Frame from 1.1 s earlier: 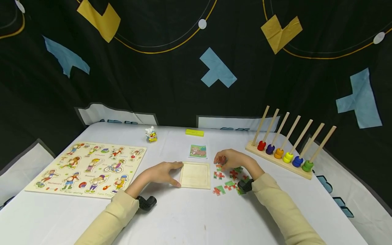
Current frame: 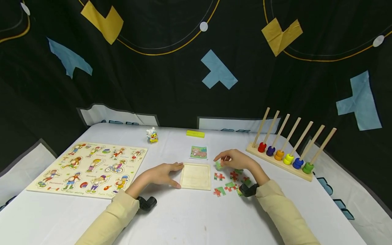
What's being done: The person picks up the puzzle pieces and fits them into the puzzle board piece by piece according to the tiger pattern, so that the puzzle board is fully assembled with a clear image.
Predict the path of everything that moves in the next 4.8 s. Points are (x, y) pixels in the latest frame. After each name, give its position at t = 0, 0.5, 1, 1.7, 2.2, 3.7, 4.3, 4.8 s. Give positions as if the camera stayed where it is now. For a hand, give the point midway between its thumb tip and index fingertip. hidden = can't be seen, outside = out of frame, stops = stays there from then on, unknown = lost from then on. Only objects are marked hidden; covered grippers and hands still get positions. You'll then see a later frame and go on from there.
green and orange corner puzzle piece: (219, 165) (213, 168) (203, 166) (192, 167) (189, 167) stops
right hand: (212, 162) (207, 165) (199, 164) (187, 166) (184, 165) (185, 168) (187, 168) (202, 167)

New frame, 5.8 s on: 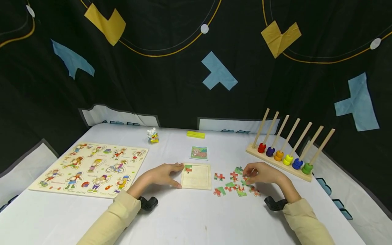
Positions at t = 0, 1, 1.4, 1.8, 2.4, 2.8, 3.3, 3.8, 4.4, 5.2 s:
green edge puzzle piece: (246, 182) (246, 182) (245, 179) (245, 177) (239, 171) (224, 168) (207, 168) (197, 168) stops
right hand: (239, 178) (240, 179) (240, 179) (240, 178) (234, 169) (220, 165) (203, 165) (192, 165) stops

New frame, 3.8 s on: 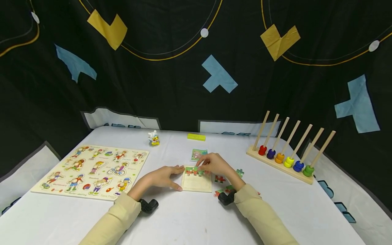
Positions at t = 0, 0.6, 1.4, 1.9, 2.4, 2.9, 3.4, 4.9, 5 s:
green and teal corner puzzle piece: (240, 173) (240, 173) (240, 173) (240, 173) (240, 173) (240, 173) (239, 172) (230, 168) (227, 168)
right hand: (193, 167) (191, 168) (192, 170) (192, 170) (204, 166) (226, 166) (234, 171) (227, 164) (225, 165)

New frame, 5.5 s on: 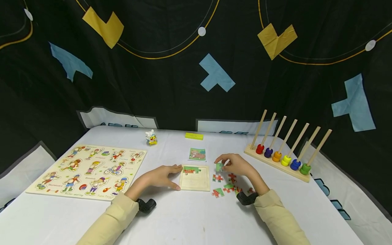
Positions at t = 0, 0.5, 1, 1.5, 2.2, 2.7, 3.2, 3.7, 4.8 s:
green and teal corner puzzle piece: (219, 167) (213, 167) (205, 166) (203, 169) stops
right hand: (215, 165) (209, 165) (201, 165) (198, 168) (197, 170) (198, 172) (202, 166) (212, 165) (220, 172)

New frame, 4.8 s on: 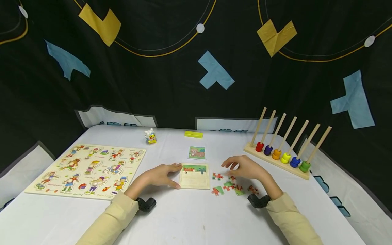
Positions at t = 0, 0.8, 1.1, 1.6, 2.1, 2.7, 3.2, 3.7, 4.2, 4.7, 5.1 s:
orange and white puzzle piece: (253, 190) (253, 190) (252, 189) (252, 188) (245, 183) (224, 176) (205, 174) (190, 174) (187, 174) stops
right hand: (220, 170) (240, 183) (245, 188) (245, 189) (240, 181) (219, 175) (200, 171) (188, 171) (184, 171) (183, 174) (184, 174)

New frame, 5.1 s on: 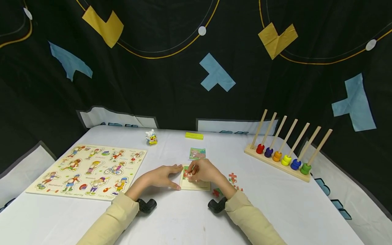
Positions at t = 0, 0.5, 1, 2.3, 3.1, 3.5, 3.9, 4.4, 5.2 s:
orange striped puzzle piece: (233, 178) (233, 178) (233, 178) (233, 177) (234, 177) (236, 175) (235, 174) (227, 172) (209, 169)
right hand: (184, 175) (184, 175) (188, 173) (227, 177) (229, 177) (227, 176) (229, 175) (222, 171) (202, 166)

